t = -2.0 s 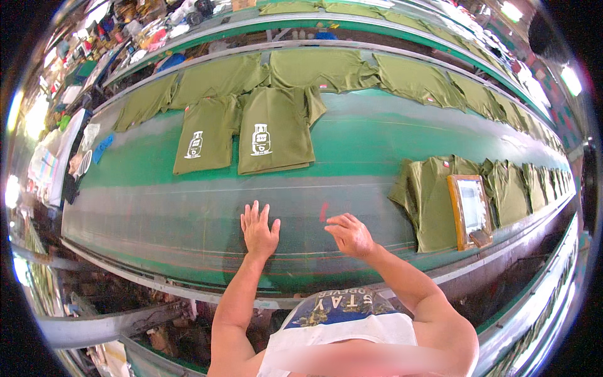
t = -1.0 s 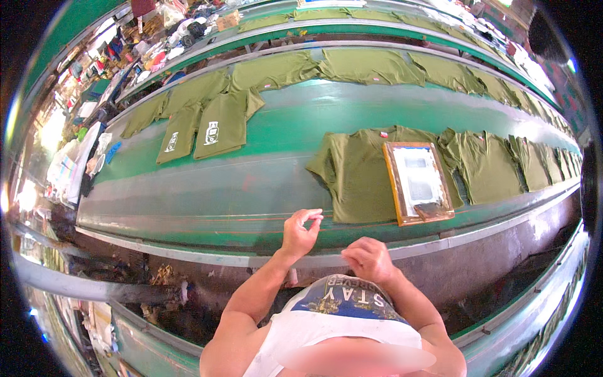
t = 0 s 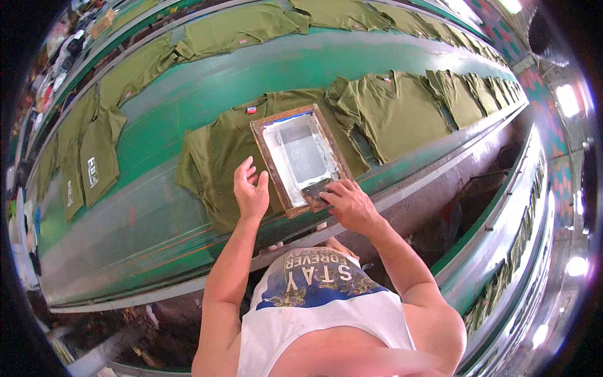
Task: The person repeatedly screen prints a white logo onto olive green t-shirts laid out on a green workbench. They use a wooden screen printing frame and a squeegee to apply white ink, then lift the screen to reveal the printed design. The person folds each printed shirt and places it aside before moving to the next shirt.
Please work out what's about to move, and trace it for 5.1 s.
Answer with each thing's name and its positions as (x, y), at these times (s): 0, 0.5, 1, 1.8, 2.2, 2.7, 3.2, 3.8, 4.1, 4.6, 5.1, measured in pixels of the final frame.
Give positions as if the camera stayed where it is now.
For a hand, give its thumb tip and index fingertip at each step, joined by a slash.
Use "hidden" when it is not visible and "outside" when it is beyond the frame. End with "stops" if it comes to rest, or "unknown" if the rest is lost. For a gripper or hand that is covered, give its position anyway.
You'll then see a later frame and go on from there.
wooden screen printing frame: (301, 158) (299, 158) (301, 155) (301, 156) (300, 156) (303, 157) (302, 158) (302, 158) (300, 156) (302, 155) (316, 147)
small wooden squeegee: (318, 193) (313, 188) (311, 182) (292, 134) (311, 191) (289, 140) (307, 182) (295, 158) (309, 197) (317, 207) (317, 207)
left hand: (264, 172)/(250, 158) (263, 171)/(252, 161) (266, 172)/(261, 161) (270, 173)/(265, 162) (270, 173)/(265, 161) (269, 172)/(265, 160) (272, 175)/(264, 163) (277, 189)/(265, 171) (276, 188)/(264, 170) (278, 189)/(272, 173) (286, 189)/(281, 175)
right hand: (332, 208)/(324, 194) (330, 190)/(315, 184) (325, 192)/(308, 181) (306, 133)/(290, 128) (329, 193)/(311, 187) (307, 136)/(291, 132) (325, 171)/(309, 170) (313, 153)/(298, 150) (329, 194)/(313, 189) (336, 189)/(335, 166) (348, 172)/(346, 152)

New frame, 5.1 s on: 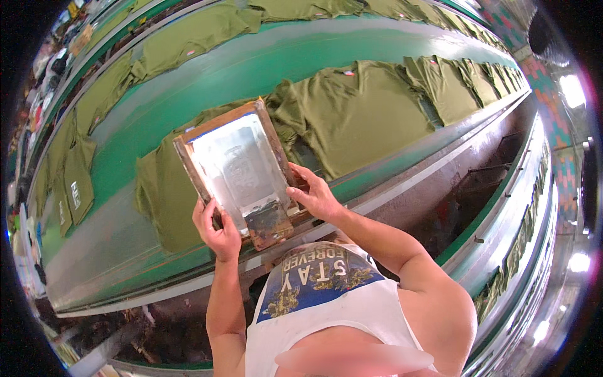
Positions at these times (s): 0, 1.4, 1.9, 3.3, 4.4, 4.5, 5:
wooden screen printing frame: (240, 172) (390, 114) stops
small wooden squeegee: (269, 224) (269, 224) (269, 224) (393, 160) (383, 123) (388, 134) (404, 147)
left hand: (222, 212)/(213, 200) (364, 144)/(364, 138) (366, 144)/(367, 139) (366, 141)/(359, 121) (366, 143)/(361, 122) (366, 142)/(360, 122) (365, 135)/(360, 120)
right hand: (287, 191)/(290, 166) (412, 133)/(408, 124) (413, 132)/(408, 122) (418, 156)/(409, 146) (399, 125)/(389, 117) (403, 137)/(394, 129) (411, 159)/(406, 148)

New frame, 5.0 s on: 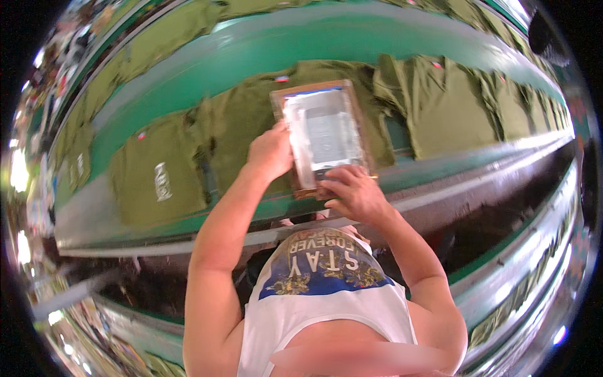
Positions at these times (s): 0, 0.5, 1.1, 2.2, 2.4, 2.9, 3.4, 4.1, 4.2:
olive green t-shirt: (156, 172) (156, 172) (152, 173) (144, 169) (137, 168) (122, 172) (130, 59) (171, 87) (169, 87)
left hand: (290, 157)/(289, 138) (230, 196)/(226, 178) (170, 222)/(154, 205) (97, 159)/(93, 148) (85, 166)/(81, 156) (61, 146)/(58, 137) (96, 79)/(94, 74) (162, 132)/(156, 122) (161, 133)/(154, 123)
right hand: (335, 199)/(326, 185) (258, 223)/(255, 221) (202, 194)/(200, 191) (159, 217)/(165, 207) (152, 205)/(155, 201) (108, 121)/(93, 113) (154, 32)/(146, 31) (204, 113)/(200, 111) (203, 117)/(199, 114)

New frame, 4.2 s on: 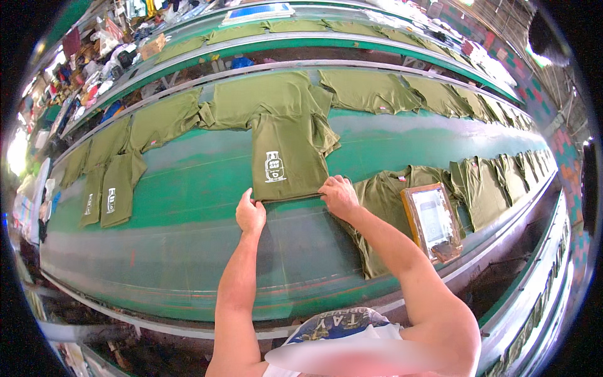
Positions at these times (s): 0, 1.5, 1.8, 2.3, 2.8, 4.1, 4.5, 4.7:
small wooden squeegee: (445, 251) (444, 251) (438, 247) (424, 206) (417, 197) (423, 201) (434, 238) (439, 245)
left hand: (258, 201)/(249, 188) (472, 223)/(481, 197) (404, 244)/(402, 222) (407, 247)/(405, 227) (408, 246)/(405, 226) (402, 246)/(399, 226) (404, 245)/(402, 226) (405, 235)/(401, 219)
right hand: (326, 196)/(321, 193) (444, 261)/(443, 251) (439, 255)/(434, 247) (431, 214)/(425, 203) (424, 202)/(416, 196) (427, 203)/(420, 200) (437, 239)/(430, 239) (442, 245)/(436, 243)

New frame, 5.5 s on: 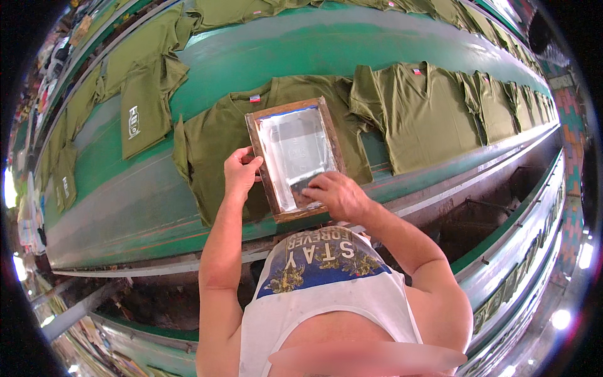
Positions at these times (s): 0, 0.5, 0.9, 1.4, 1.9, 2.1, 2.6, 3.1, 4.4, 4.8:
wooden screen printing frame: (297, 159) (300, 159) (297, 159) (301, 159) (301, 160) (301, 160) (301, 160) (301, 162) (353, 140) (450, 134)
small wooden squeegee: (306, 191) (290, 119) (303, 176) (280, 125) (279, 122) (289, 147) (295, 135) (298, 150) (425, 167) (425, 167)
left hand: (261, 158)/(256, 148) (261, 155)/(254, 147) (260, 154)/(255, 147) (260, 173)/(252, 162) (261, 176)/(257, 166) (264, 175)/(260, 166) (268, 175)/(265, 164) (273, 178)/(265, 165) (311, 171)/(309, 161) (422, 151)/(425, 138)
right hand: (323, 204)/(305, 190) (305, 125)/(289, 121) (318, 188)/(302, 182) (305, 130)/(291, 126) (306, 131)/(288, 123) (313, 155)/(296, 149) (313, 144)/(299, 137) (315, 159)/(300, 154) (381, 166)/(383, 143) (462, 154)/(460, 141)

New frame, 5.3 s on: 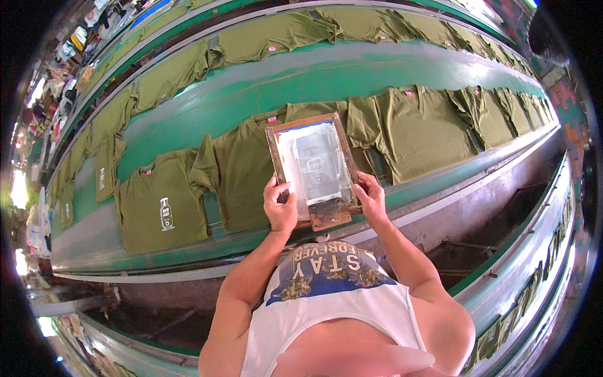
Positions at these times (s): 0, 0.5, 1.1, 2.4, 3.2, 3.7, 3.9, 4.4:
wooden screen printing frame: (314, 170) (313, 169) (314, 169) (314, 167) (312, 164) (311, 167) (313, 168) (301, 172)
small wooden squeegee: (329, 213) (329, 213) (329, 213) (325, 215) (306, 145) (318, 198) (318, 206) (317, 205)
left hand: (291, 193)/(290, 184) (290, 194)/(288, 187) (291, 194)/(288, 190) (284, 187)/(274, 177) (287, 191)/(277, 182) (286, 188)/(276, 179) (286, 185)/(277, 175) (259, 196)/(255, 187)
right hand: (354, 186)/(355, 174) (351, 185)/(353, 172) (350, 188)/(353, 174) (335, 224)/(323, 209) (320, 149)/(307, 142) (327, 207)/(317, 198) (325, 220)/(319, 208) (274, 242)/(267, 238)

